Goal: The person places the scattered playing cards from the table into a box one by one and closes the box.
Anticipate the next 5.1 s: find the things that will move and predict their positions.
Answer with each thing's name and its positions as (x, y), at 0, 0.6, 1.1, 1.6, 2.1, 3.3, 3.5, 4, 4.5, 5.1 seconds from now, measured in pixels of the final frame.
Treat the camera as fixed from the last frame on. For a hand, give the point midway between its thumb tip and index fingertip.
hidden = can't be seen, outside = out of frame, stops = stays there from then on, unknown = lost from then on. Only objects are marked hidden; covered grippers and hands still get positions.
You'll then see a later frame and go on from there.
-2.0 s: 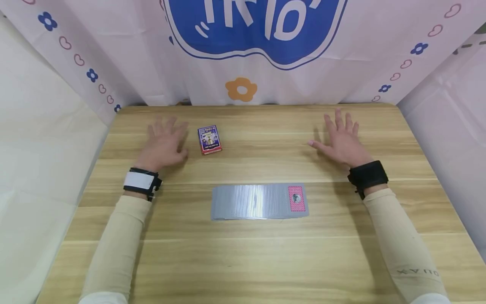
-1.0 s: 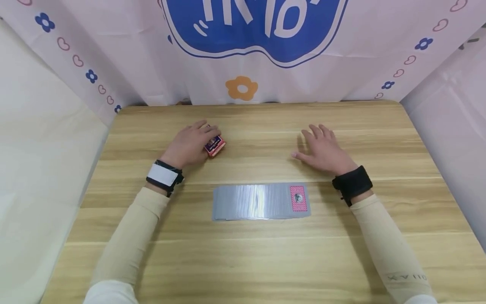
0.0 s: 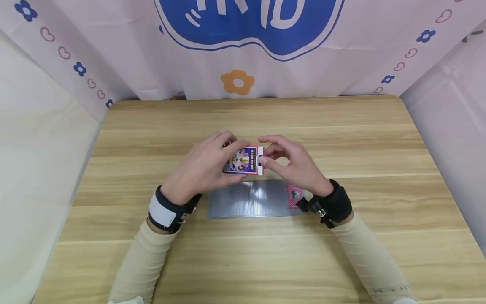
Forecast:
pink-backed playing card: (295, 197) (295, 197) (295, 197) (295, 197) (295, 197) (295, 195) (295, 194) (298, 198) (288, 160) (270, 159)
right hand: (254, 151) (256, 151) (251, 157) (251, 158) (254, 160) (286, 196) (285, 192) (290, 187) (290, 152) (274, 155)

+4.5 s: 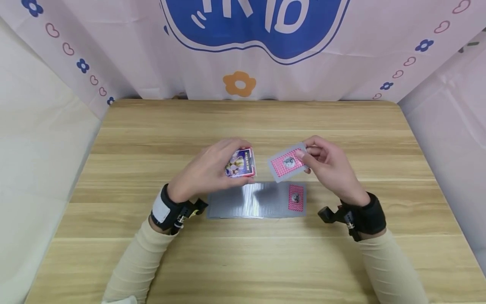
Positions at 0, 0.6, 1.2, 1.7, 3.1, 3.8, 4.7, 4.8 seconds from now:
blue and red card box: (239, 163) (240, 165) (247, 171) (240, 164) (240, 168) (245, 171) stops
pink-backed playing card: (289, 162) (271, 160) hidden hidden hidden hidden hidden hidden
pink-backed playing card: (296, 198) (296, 198) (296, 198) (297, 200) (299, 203) (280, 166) (261, 168) (260, 171)
right hand: (291, 153) (276, 157) (254, 169) (285, 186) (291, 201) (272, 164) (268, 163) (261, 170)

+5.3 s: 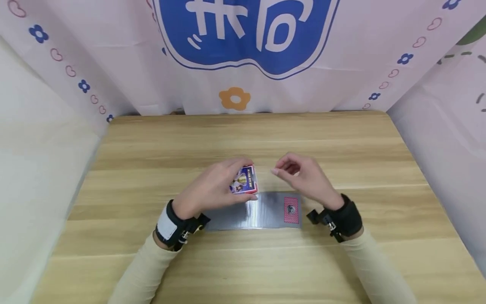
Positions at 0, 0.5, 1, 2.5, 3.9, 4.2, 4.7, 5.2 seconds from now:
pink-backed playing card: (291, 210) (290, 209) (292, 206) (265, 178) hidden hidden hidden hidden
pink-backed playing card: hidden hidden hidden (288, 210) (288, 210) (288, 210) (294, 208) (285, 185)
right hand: (268, 175) (283, 204) (288, 200) (264, 171) (280, 203) (277, 207) (284, 206) (276, 187)

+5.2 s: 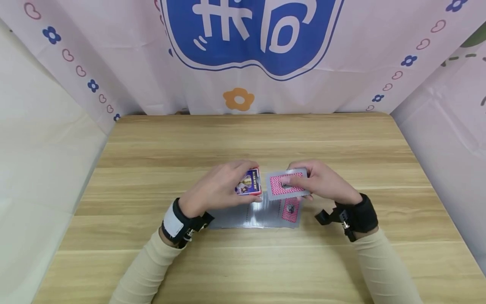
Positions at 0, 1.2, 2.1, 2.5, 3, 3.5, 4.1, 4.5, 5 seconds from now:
pink-backed playing card: (287, 183) (263, 179) hidden hidden hidden hidden hidden hidden hidden
pink-backed playing card: (291, 209) (291, 209) (289, 208) (293, 206) (284, 178) (264, 179) hidden hidden hidden
right hand: (279, 186) (262, 178) (282, 203) (288, 199) (278, 177) (259, 173) (265, 178) (280, 204) (282, 204)

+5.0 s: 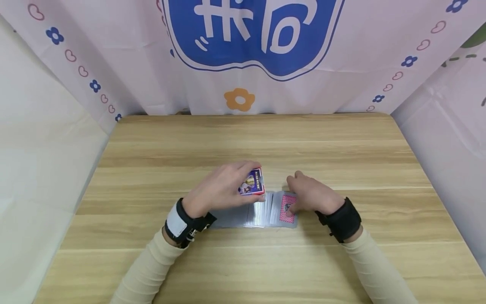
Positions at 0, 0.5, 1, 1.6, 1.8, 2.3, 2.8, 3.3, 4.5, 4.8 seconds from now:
pink-backed playing card: (288, 209) (288, 202) (282, 171) (277, 171) (277, 170) hidden hidden hidden hidden hidden
pink-backed playing card: hidden hidden (282, 207) (282, 207) (282, 207) (282, 207) (283, 207) (283, 207) (269, 177) hidden
right hand: (282, 204) (281, 195) (280, 164) (273, 165) (272, 165) (263, 173) (275, 201) (281, 199) (265, 175) (262, 176)

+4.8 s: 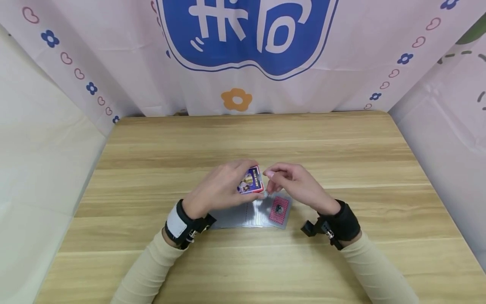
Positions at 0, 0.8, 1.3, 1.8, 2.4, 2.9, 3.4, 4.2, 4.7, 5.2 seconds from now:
pink-backed playing card: (279, 210) (279, 209) (279, 191) (280, 173) (263, 176) hidden hidden hidden hidden hidden
pink-backed playing card: hidden hidden hidden (275, 204) (275, 204) (277, 203) (277, 198) (281, 168) (276, 169) (275, 167)
right hand: (260, 175) (277, 202) (276, 188) (276, 171) (258, 179) (272, 199) (274, 194) (281, 156) (275, 160) (265, 166)

